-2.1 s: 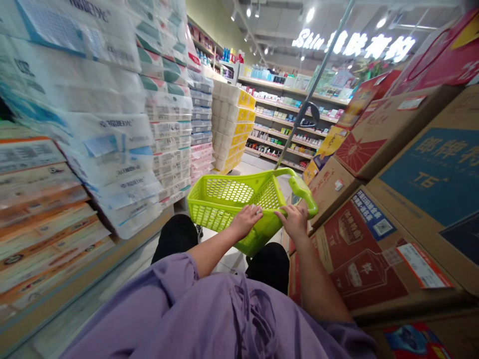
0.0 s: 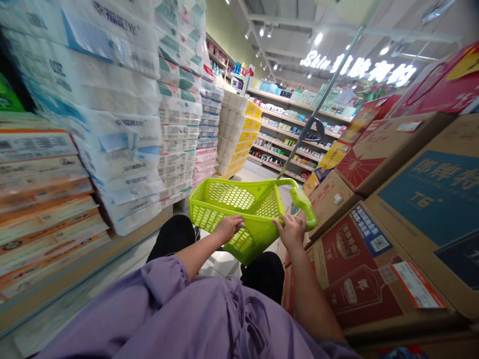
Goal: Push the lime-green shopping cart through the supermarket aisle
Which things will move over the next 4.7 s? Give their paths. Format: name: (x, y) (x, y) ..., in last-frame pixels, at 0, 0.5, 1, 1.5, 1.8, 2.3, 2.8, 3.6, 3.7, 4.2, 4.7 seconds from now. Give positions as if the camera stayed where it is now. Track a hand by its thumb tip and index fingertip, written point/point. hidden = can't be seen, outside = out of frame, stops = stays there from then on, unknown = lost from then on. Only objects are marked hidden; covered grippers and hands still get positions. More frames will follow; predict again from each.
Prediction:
lime-green shopping cart: (244, 211) (243, 212) (244, 211) (246, 208) (245, 203) (241, 205) (235, 200) (234, 198) (233, 197) (236, 197) (242, 202)
left hand: (239, 225)/(244, 223) (261, 228)/(268, 217) (238, 219)/(246, 212) (235, 214)/(244, 209) (242, 213)/(250, 206) (238, 204)/(243, 197) (259, 200)/(268, 190) (247, 202)/(252, 195) (253, 206)/(255, 200) (247, 206)/(246, 216) (237, 195)/(230, 205)
right hand: (276, 219)/(279, 219) (277, 218)/(279, 220) (275, 216)/(278, 218) (271, 213)/(274, 215) (268, 206)/(269, 211) (264, 218)/(266, 218) (249, 216)/(254, 202) (252, 208)/(247, 205) (262, 204)/(256, 204) (258, 211)/(252, 212) (243, 202)/(239, 199)

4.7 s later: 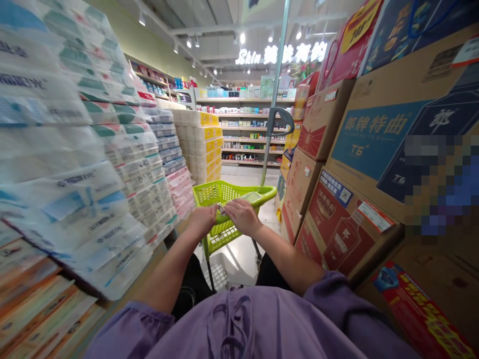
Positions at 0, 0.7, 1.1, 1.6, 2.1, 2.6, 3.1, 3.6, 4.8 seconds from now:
lime-green shopping cart: (226, 210) (233, 211) (239, 213) (243, 214) (247, 214) (250, 214) (253, 211) (254, 213) (249, 213)
crumpled white wipe: hidden (232, 203) (259, 203) (272, 204) (280, 204) (283, 203) (280, 200) (284, 203) (269, 203)
left hand: (219, 206)/(216, 218) (225, 211)/(219, 217) (217, 212)/(214, 220) (222, 212)/(220, 220) (225, 212)/(222, 219) (229, 212)/(226, 219) (230, 210)/(226, 217) (235, 210)/(231, 217) (235, 209)/(232, 216)
right hand: (226, 211)/(222, 209) (235, 202)/(232, 203) (260, 204)/(261, 208) (274, 204)/(274, 211) (280, 204)/(278, 210) (286, 203)/(284, 208) (283, 201)/(282, 208) (287, 203)/(283, 208) (271, 205)/(265, 199)

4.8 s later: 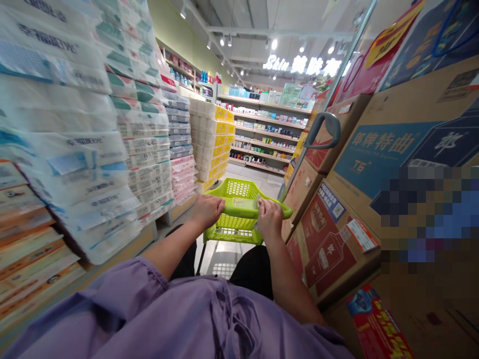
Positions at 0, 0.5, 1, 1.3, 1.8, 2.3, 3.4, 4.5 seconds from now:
crumpled white wipe: (259, 202) (242, 201) (238, 200) (236, 200) (242, 201) (232, 200) (230, 201) hidden
left hand: (224, 202)/(220, 208) (223, 202)/(219, 208) (227, 202)/(223, 208) (226, 202)/(223, 208) (226, 203)/(222, 209) (226, 203)/(225, 203) (226, 208)/(231, 201) (222, 202)/(219, 203)
right hand: (260, 205)/(256, 199) (248, 204)/(244, 198) (244, 204)/(241, 198) (243, 202)/(240, 197) (242, 201)/(238, 196) (236, 197)/(235, 192) (241, 204)/(239, 198) (239, 204)/(239, 197)

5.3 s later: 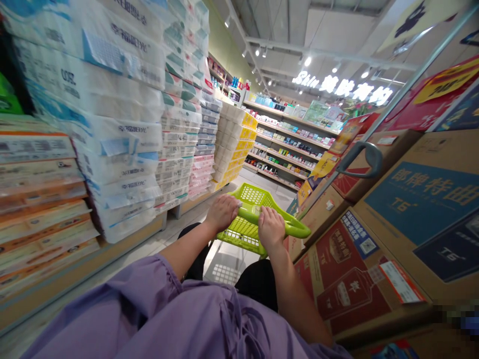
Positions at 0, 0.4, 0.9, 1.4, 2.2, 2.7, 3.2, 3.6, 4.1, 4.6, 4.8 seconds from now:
crumpled white wipe: hidden hidden hidden (259, 209) (268, 212) (253, 215) (277, 214) (258, 208) (247, 210) (280, 216) (275, 215)
left hand: (239, 210)/(241, 205) (245, 215)/(249, 208) (243, 213)/(247, 206) (255, 217)/(261, 199) (250, 214)/(244, 212) (248, 212)/(243, 213) (248, 209)/(243, 212) (245, 205)/(242, 208) (244, 206)/(241, 210) (241, 205)/(239, 208) (239, 205)/(240, 201)
right hand: (262, 214)/(261, 207) (263, 214)/(261, 207) (262, 214)/(261, 207) (261, 215)/(263, 201) (273, 218)/(273, 210) (252, 217)/(252, 208) (277, 220)/(276, 210) (261, 217)/(258, 204) (251, 213)/(250, 202) (281, 217)/(280, 214) (276, 215)/(275, 212)

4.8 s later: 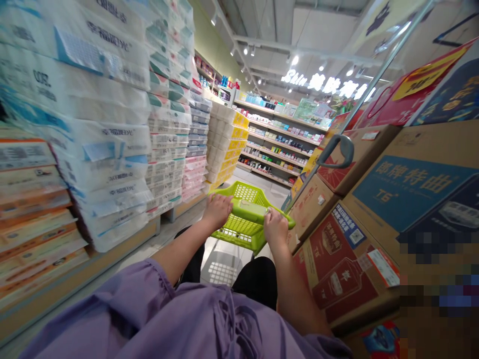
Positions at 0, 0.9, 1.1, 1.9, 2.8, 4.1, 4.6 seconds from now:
crumpled white wipe: (269, 212) (248, 206) (258, 208) (245, 208) (244, 205) hidden hidden
left hand: (233, 205)/(234, 201) (232, 210)/(234, 199) (233, 210)/(234, 199) (242, 217)/(245, 200) (230, 202)/(229, 201) (222, 199)/(225, 196) (229, 203)/(232, 198)
right hand: (270, 213)/(269, 210) (249, 209)/(247, 202) (259, 210)/(259, 204) (251, 195)/(251, 186) (245, 208)/(248, 202) (238, 214)/(242, 201) (237, 214)/(241, 201)

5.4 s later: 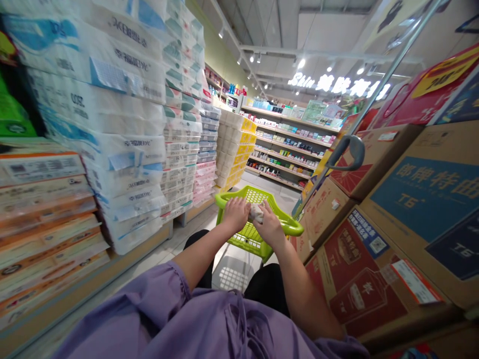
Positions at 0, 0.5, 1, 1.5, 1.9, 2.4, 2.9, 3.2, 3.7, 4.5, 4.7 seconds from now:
left hand: (250, 206)/(249, 198) (248, 212)/(250, 205) (248, 211)/(250, 206) (249, 211)/(249, 205) (246, 209)/(247, 203) (246, 208)/(247, 203) (247, 209)/(247, 203) (246, 209)/(246, 203) (248, 209)/(248, 203) (237, 203)/(239, 196) (246, 207)/(250, 197)
right hand: (257, 220)/(258, 204) (248, 217)/(252, 216) (256, 225)/(254, 211) (254, 217)/(252, 208) (265, 218)/(264, 210) (266, 216)/(267, 206) (250, 212)/(248, 203) (270, 216)/(269, 215) (262, 213)/(264, 207) (280, 220)/(277, 218) (270, 217)/(269, 214)

